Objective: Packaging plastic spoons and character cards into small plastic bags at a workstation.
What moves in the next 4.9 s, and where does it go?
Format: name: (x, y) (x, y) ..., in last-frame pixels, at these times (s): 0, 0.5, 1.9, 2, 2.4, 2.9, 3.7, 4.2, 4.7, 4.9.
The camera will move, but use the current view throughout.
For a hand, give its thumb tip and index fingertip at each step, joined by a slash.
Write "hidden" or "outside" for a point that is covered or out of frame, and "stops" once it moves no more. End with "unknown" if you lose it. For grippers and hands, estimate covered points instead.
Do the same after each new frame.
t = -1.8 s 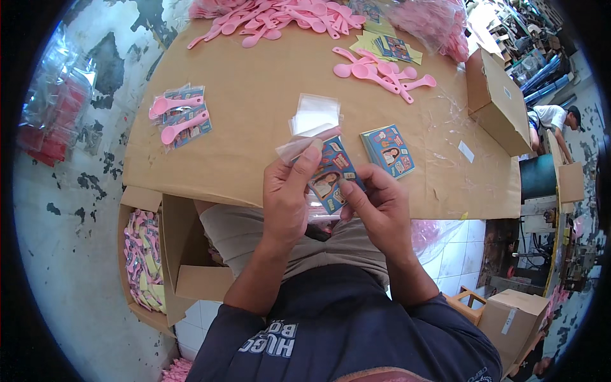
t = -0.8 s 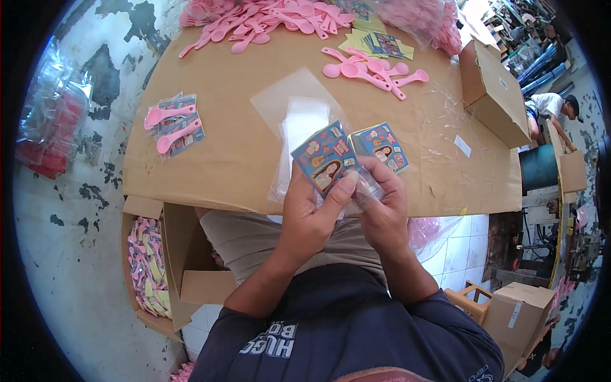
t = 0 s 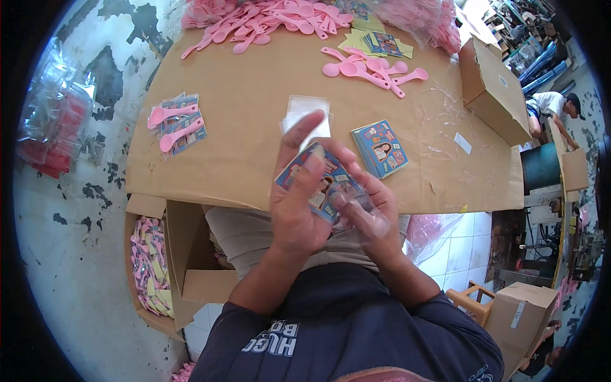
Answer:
blue character card: (315, 181) (304, 167) (232, 213) (229, 208) (223, 171) (228, 159) (228, 156) (229, 151) stops
small clear plastic bag: (327, 186) (313, 175) (241, 216) (238, 210) (232, 174) (240, 166) (240, 163) stops
yellow-backed character card: hidden hidden hidden hidden (357, 28) (357, 28) (357, 28) (357, 28) (332, 52) (325, 49)
pink plastic spoon: (363, 74) (363, 74) (363, 74) (363, 74) (363, 74) (361, 75) (355, 113) stops
pink plastic spoon: (340, 67) (340, 67) (340, 67) (340, 67) (340, 67) (341, 63) (325, 95) stops
pink plastic spoon: (338, 55) (338, 55) (338, 55) (338, 55) (338, 55) (338, 54) (329, 93) stops
pink plastic spoon: hidden hidden hidden hidden hidden hidden (381, 80) (370, 86) stops
pink plastic spoon: hidden hidden hidden hidden hidden hidden (386, 65) (372, 61) stops
left hand: (311, 155)/(316, 111) (301, 139)/(317, 120) (208, 184)/(215, 169) (206, 178)/(212, 165) (203, 143)/(211, 133) (217, 138)/(230, 130) (215, 138)/(228, 129) (215, 134)/(228, 124) (218, 132)/(231, 122) (219, 131)/(232, 122)
right hand: (335, 195)/(346, 191) (347, 201)/(359, 178) (443, 167)/(444, 157) (441, 170)/(440, 160) (429, 152)/(429, 140) (364, 76)/(365, 48) (404, 86)/(392, 72) (378, 81)/(369, 71) (337, 71)/(342, 61) (332, 66)/(334, 57)

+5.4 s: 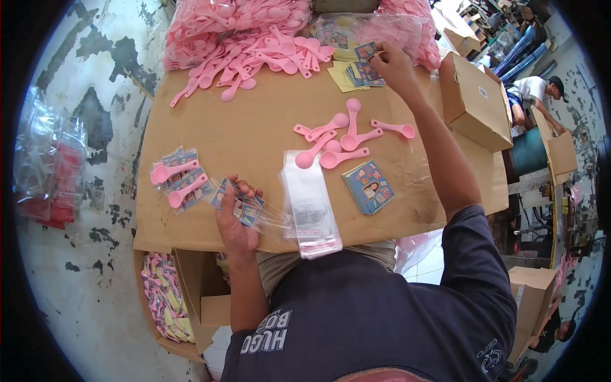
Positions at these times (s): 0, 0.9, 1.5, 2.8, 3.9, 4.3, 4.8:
blue character card: (237, 204) (234, 205) (228, 189) (311, 179) (339, 211) (333, 222) (345, 225)
small clear plastic bag: (248, 210) (246, 210) (240, 190) (323, 190) (340, 201) (333, 204) (347, 205)
yellow-backed character card: (368, 53) (363, 74) stops
pink plastic spoon: (344, 157) (344, 157) (342, 152) (308, 174) (342, 190) (336, 200) (336, 198)
left hand: (226, 186)/(234, 174) (219, 189)/(227, 177) (199, 178)/(205, 160) (288, 156)/(312, 139) (337, 201)/(337, 173) (330, 201)/(322, 170) (345, 213)/(339, 173)
right hand: (372, 55)/(372, 46) (362, 142)/(355, 133) (360, 149)/(361, 141) (343, 204)/(353, 181) (345, 205)/(355, 162) (354, 181)/(362, 158) (360, 176)/(362, 163)

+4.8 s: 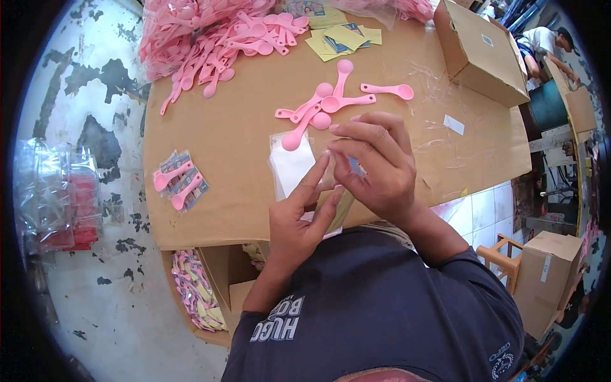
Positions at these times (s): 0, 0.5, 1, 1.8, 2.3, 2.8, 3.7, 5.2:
blue character card: (333, 209) (319, 203) (317, 193) (334, 201) (334, 180) (181, 175) stops
small clear plastic bag: (330, 187) (321, 184) (317, 183) (334, 201) (334, 178) (181, 175) stops
blue character card: (357, 167) (357, 167) (357, 167) (357, 167) (357, 167) (357, 167) (381, 141) (315, 254)
small clear plastic bag: hidden hidden hidden hidden hidden (301, 187) (288, 185) (273, 228)
pink plastic spoon: (320, 181) (320, 179) (314, 173) (330, 178) (328, 161) (185, 176) stops
left hand: (335, 194)/(323, 151) (315, 183)/(316, 165) (302, 182)/(301, 164) (306, 194)/(302, 186) (317, 203)/(310, 172) (188, 197)/(181, 179) (272, 183)/(268, 185) (269, 203)/(272, 183)
right hand: (345, 152)/(340, 138) (430, 114)/(432, 114) (334, 175)/(331, 166) (358, 180)/(353, 177) (343, 188)/(351, 148) (372, 155)/(386, 139) (394, 135)/(399, 138) (334, 208)/(333, 202)

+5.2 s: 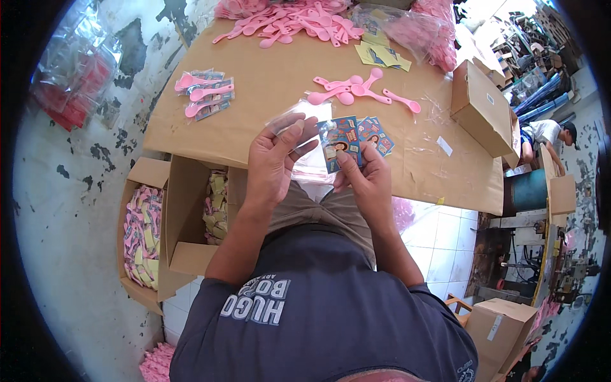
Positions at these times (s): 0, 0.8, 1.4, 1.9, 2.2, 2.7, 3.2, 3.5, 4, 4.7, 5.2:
blue character card: (340, 144) (370, 133) (365, 116) (351, 111) (355, 101) (337, 93) (341, 101) (341, 103) (312, 124) (287, 140) (262, 139)
small clear plastic bag: (294, 136) (320, 108) (324, 95) (325, 99) (331, 102) (315, 93) (331, 111) (339, 120) (327, 131) (300, 147) (274, 145)
pink plastic spoon: (403, 100) (403, 100) (403, 100) (403, 100) (403, 100) (403, 100) (403, 100) (403, 100) (403, 100) (403, 100) (391, 93)
left hand: (295, 122)/(302, 112) (320, 103)/(318, 98) (318, 100)/(320, 95) (327, 106)/(330, 99) (334, 106)/(335, 100) (341, 116)/(329, 90) (330, 99)/(321, 73) (330, 98)/(335, 82) (300, 104)/(301, 86) (269, 124)/(272, 104) (246, 126)/(254, 111)
right hand: (343, 152)/(340, 151) (362, 153)/(360, 153) (358, 140)/(357, 139) (346, 138)/(346, 140) (356, 131)/(357, 128) (342, 121)/(340, 120) (343, 133)/(349, 134) (341, 136)/(354, 138) (352, 172)/(356, 162) (404, 113)/(404, 98) (390, 92)/(387, 83)

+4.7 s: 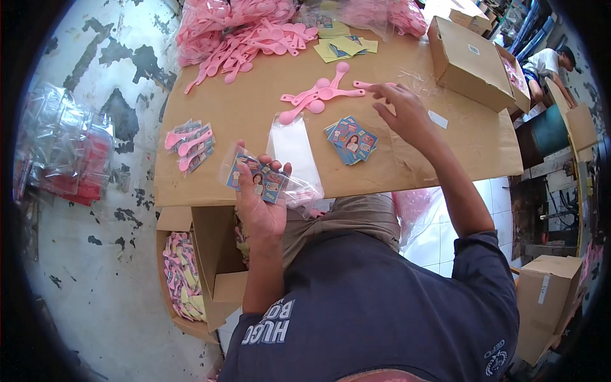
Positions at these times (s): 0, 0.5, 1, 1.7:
blue character card: (256, 177) (241, 183) (225, 151) (280, 120)
small clear plastic bag: (267, 180) (252, 185) (238, 153) (290, 123)
pink plastic spoon: (375, 86) (364, 82) (384, 81) (303, 129)
left hand: (239, 165)/(241, 143) (223, 172)/(231, 152) (205, 143)/(213, 123) (261, 107)/(274, 89)
right hand: (377, 101)/(371, 85) (362, 81)/(357, 73) (379, 76)/(375, 65) (341, 141)/(341, 133)

